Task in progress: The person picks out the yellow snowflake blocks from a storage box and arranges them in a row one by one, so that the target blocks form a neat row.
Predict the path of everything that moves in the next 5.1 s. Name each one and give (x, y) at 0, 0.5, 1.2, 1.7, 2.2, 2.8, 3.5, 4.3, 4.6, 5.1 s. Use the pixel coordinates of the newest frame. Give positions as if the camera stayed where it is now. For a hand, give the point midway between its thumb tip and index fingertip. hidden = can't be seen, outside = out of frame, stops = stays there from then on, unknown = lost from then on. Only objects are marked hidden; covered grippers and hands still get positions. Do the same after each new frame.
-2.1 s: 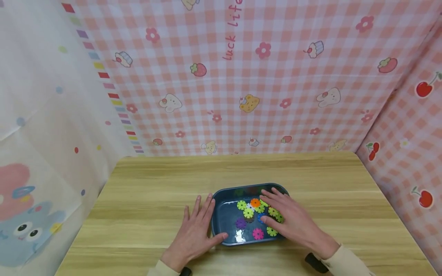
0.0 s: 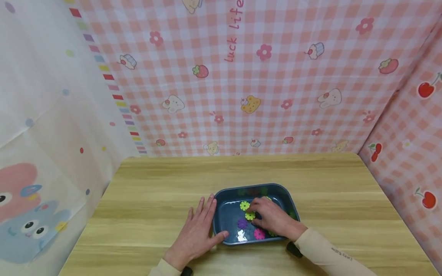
yellow snowflake block: (250, 215) (250, 217) (252, 212) (255, 217) (254, 236) (250, 258) (253, 270) stops
right hand: (246, 214) (246, 214) (248, 210) (250, 216) (249, 233) (245, 254) (248, 266) (244, 268) (244, 269) (251, 243)

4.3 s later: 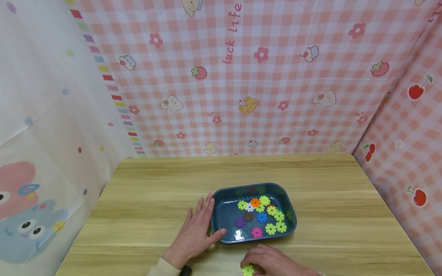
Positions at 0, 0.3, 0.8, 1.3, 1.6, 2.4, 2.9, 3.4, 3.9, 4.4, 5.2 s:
right hand: (242, 266) (242, 267) (249, 241) (248, 209) (242, 203) (238, 205) (239, 205) (238, 207) (237, 209) (238, 206) (244, 199)

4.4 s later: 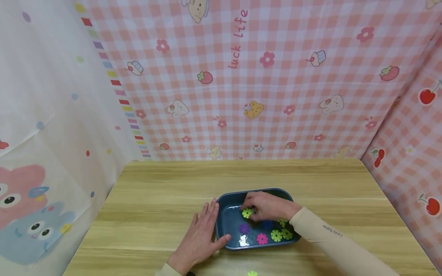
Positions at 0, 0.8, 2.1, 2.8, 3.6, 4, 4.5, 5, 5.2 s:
yellow snowflake block: (247, 213) (253, 204) (270, 219) (275, 237) (272, 274) outside outside stops
right hand: (243, 211) (249, 204) (265, 217) (268, 236) (267, 269) outside (263, 275) stops

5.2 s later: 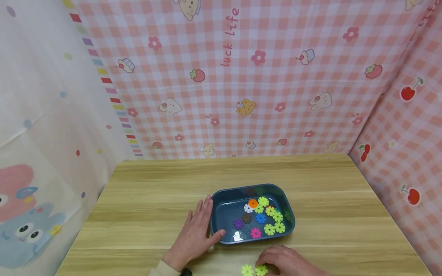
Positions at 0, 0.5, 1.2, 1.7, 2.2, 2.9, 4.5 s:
yellow snowflake block: (263, 202) (263, 202) (263, 202) (263, 202) (262, 204) (258, 208) (255, 210)
right hand: (256, 266) (257, 263) (262, 218) (256, 206) (252, 204) (249, 206) (249, 208)

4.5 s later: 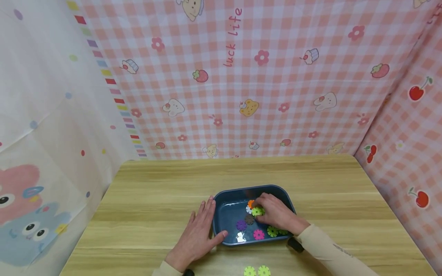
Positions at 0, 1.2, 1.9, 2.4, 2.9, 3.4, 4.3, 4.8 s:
yellow snowflake block: (258, 211) (263, 211) (272, 221) (276, 232) (278, 245) (278, 259) (278, 269) (278, 269)
right hand: (252, 209) (260, 210) (266, 219) (268, 231) (271, 243) (272, 256) (271, 264) (270, 264)

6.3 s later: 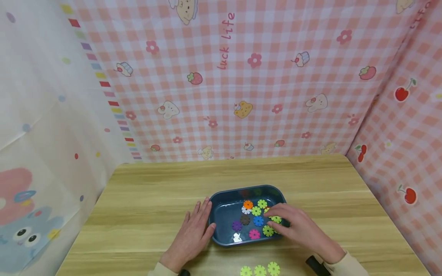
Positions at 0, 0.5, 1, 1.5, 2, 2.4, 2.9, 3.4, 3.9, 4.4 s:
yellow snowflake block: (256, 211) (256, 211) (256, 211) (256, 212) (252, 216) (252, 215) (251, 217) (251, 213) (259, 213) (269, 220)
right hand: (262, 217) (256, 211) (252, 209) (251, 211) (248, 213) (248, 213) (246, 214) (247, 211) (253, 212) (264, 218)

